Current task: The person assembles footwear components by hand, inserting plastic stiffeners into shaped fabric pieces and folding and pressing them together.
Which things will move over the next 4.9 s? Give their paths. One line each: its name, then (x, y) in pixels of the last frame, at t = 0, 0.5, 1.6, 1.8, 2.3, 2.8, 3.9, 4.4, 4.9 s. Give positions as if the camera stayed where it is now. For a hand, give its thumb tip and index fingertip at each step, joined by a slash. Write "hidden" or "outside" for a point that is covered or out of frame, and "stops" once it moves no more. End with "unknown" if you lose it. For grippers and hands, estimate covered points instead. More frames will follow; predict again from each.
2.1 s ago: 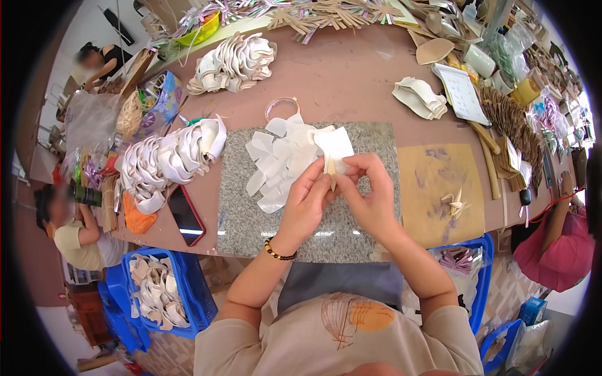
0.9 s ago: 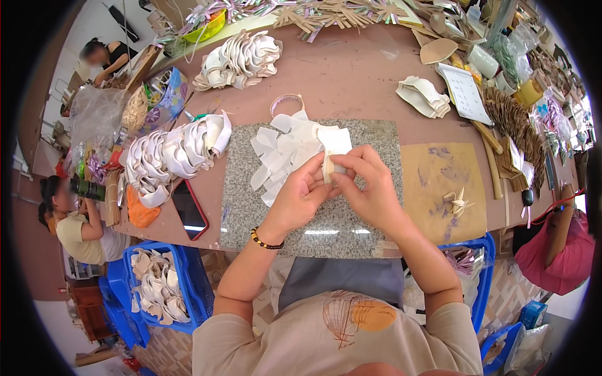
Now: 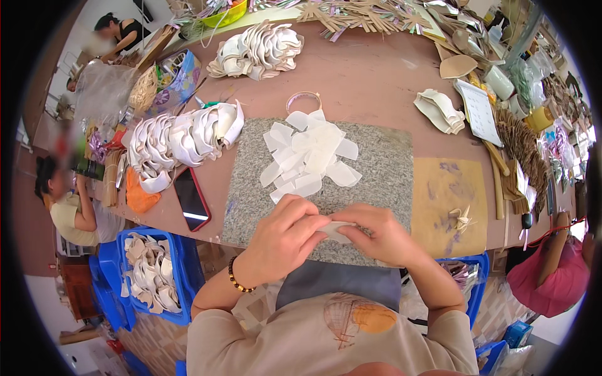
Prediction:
white and beige fabric shoe piece: (335, 230) (287, 174) (271, 113) (271, 113) (272, 113) (274, 109) (286, 97) (284, 108) (280, 102)
translucent plastic stiffener: hidden hidden hidden hidden (343, 152) (375, 187) (371, 137) (333, 176) (301, 270)
left hand: (321, 237)/(326, 222) (275, 204)/(275, 196) (290, 137)/(297, 124) (290, 137)/(296, 123) (291, 142)/(298, 129) (298, 138)/(298, 122) (320, 140)/(314, 128) (325, 145)/(311, 140) (316, 128)/(304, 127)
right hand: (347, 231)/(335, 219) (335, 172)/(332, 167) (309, 144)/(311, 134) (308, 144)/(310, 137) (359, 160)/(355, 156) (389, 167)/(392, 166) (371, 147)/(382, 135) (351, 182)/(346, 175) (318, 259)/(300, 261)

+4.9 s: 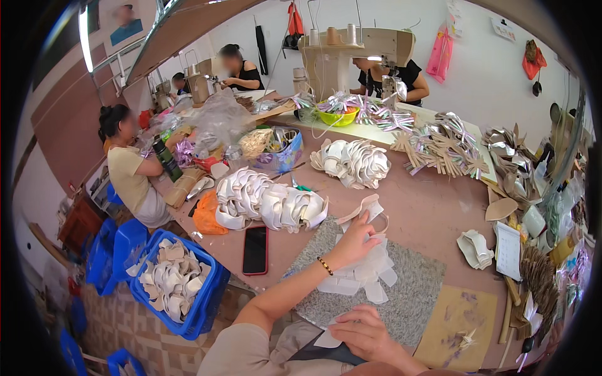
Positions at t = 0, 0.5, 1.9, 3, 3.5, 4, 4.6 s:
white and beige fabric shoe piece: (361, 212) (363, 197) (394, 252) (401, 268) (377, 296) (373, 284) (370, 280)
translucent plastic stiffener: (331, 337) (379, 309) (391, 275) (388, 268) (393, 284) (389, 304) (385, 298)
left hand: (379, 242)/(371, 238) (378, 230)/(376, 208) (380, 276)/(387, 265) (379, 267)/(388, 259) (374, 296)/(374, 290) (369, 290)/(383, 271) (381, 284)/(386, 271)
right hand: (347, 334)/(336, 329) (380, 309)/(387, 293) (391, 284)/(399, 275) (387, 286)/(400, 286) (395, 298)/(409, 288) (391, 304)/(393, 307) (389, 307)/(390, 310)

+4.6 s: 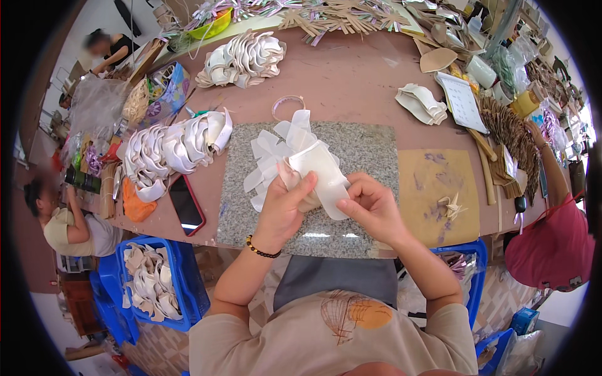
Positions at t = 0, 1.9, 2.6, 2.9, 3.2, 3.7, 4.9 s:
white and beige fabric shoe piece: (303, 179) (326, 193) (322, 201) (331, 193) (337, 191) (327, 203) (336, 193)
translucent plastic stiffener: (330, 193) (345, 208) hidden hidden hidden hidden hidden
left hand: (316, 178)/(318, 159) (331, 204)/(328, 190) (310, 203)/(304, 203) (309, 192)/(314, 184) (330, 207)/(335, 192) (307, 196)/(330, 194) (356, 219)/(358, 213)
right hand: (340, 202)/(345, 205) (342, 193)/(343, 192) (354, 194)/(339, 183) (352, 205)/(343, 184) (356, 205)/(347, 186) (355, 206)/(344, 194) (370, 227)/(368, 222)

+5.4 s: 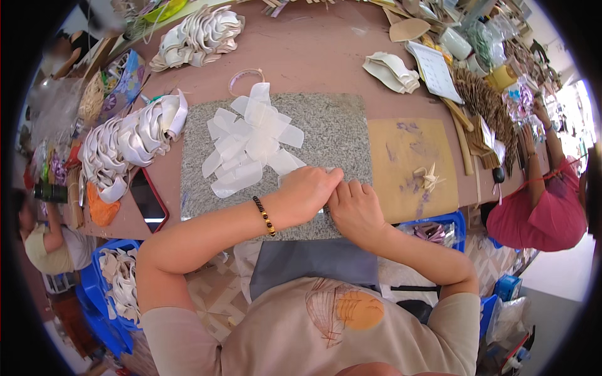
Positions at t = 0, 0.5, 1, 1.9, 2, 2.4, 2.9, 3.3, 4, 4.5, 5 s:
white and beige fabric shoe piece: (329, 176) (337, 185) (321, 197) (342, 178) (342, 177) (339, 177) (329, 175) (327, 174) (320, 169) (305, 167) (310, 169)
left hand: (326, 191)/(327, 185) (323, 188)/(324, 182) (324, 186)/(323, 181) (322, 186)/(322, 178) (321, 186)/(321, 179) (319, 187)/(318, 183) (307, 184)/(306, 179) (303, 181)/(300, 180) (295, 180)/(296, 172) (287, 174)/(280, 165) (285, 175)/(278, 169)
right hand: (339, 204)/(339, 196) (338, 189)/(347, 197) (340, 190)/(354, 195) (344, 210)/(335, 193) (343, 209)/(334, 192) (343, 208)/(332, 193) (341, 210)/(325, 190) (332, 211)/(319, 190) (318, 205)/(306, 184) (307, 201)/(303, 185) (304, 203)/(303, 183)

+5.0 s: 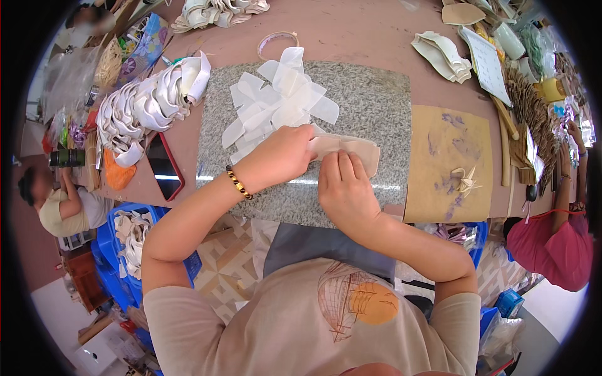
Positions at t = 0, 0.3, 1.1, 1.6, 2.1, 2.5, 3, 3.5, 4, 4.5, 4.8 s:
white and beige fabric shoe piece: (342, 149) (338, 149) (337, 147) (340, 193) (325, 182) (313, 170) (307, 175) (308, 165) (310, 158) (315, 166) (318, 156)
left hand: (314, 153)/(307, 144) (309, 157)/(296, 152) (304, 169)/(303, 162) (325, 216)/(330, 215) (308, 195)/(316, 182) (287, 171)/(298, 153) (289, 176)/(296, 158) (284, 167)/(300, 150) (301, 174)/(316, 159) (305, 177)/(309, 176) (315, 182)/(315, 178)
right hand: (331, 185)/(333, 163) (331, 184)/(333, 163) (334, 180)/(333, 166) (354, 211)/(346, 207) (360, 190)/(353, 164) (361, 183)/(348, 162) (347, 190)/(341, 189) (341, 188)/(345, 187) (339, 172)/(335, 165) (341, 146)/(326, 155) (342, 132)/(328, 139)

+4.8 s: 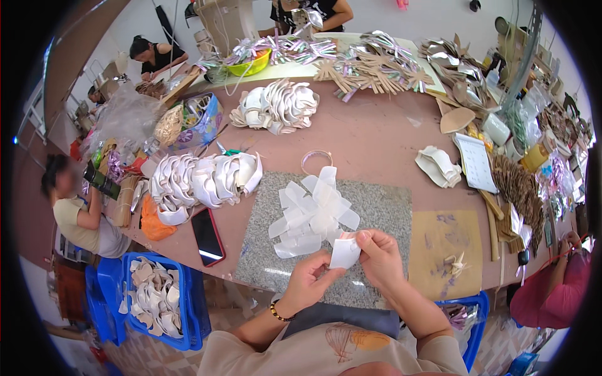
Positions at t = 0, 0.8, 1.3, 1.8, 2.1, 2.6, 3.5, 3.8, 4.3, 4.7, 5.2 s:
white and beige fabric shoe piece: (344, 251) (320, 217) (254, 82) hidden hidden hidden hidden hidden hidden hidden hidden
small stack of cream fabric shoe pieces: (438, 166) (438, 166) (438, 166) (438, 166) (424, 168) (432, 183) (418, 179) (419, 190) (419, 192) (417, 207) (407, 205)
left hand: (341, 269)/(340, 266) (308, 219)/(307, 219) (239, 77)/(249, 82) (275, 93)/(274, 91) (386, 170)/(392, 160) (418, 190)/(423, 181) (418, 196)/(418, 191) (420, 190)/(420, 184) (417, 198)/(413, 192) (411, 209)/(411, 210) (380, 290)/(384, 294)
right hand: (362, 235)/(352, 239) (333, 211)/(336, 210) (363, 185)/(362, 174) (456, 162)/(460, 159) (430, 182)/(436, 171) (434, 198)/(438, 178) (430, 186)/(435, 173) (428, 187)/(431, 174) (425, 196)/(429, 184) (421, 196)/(424, 188) (424, 181)/(423, 175)

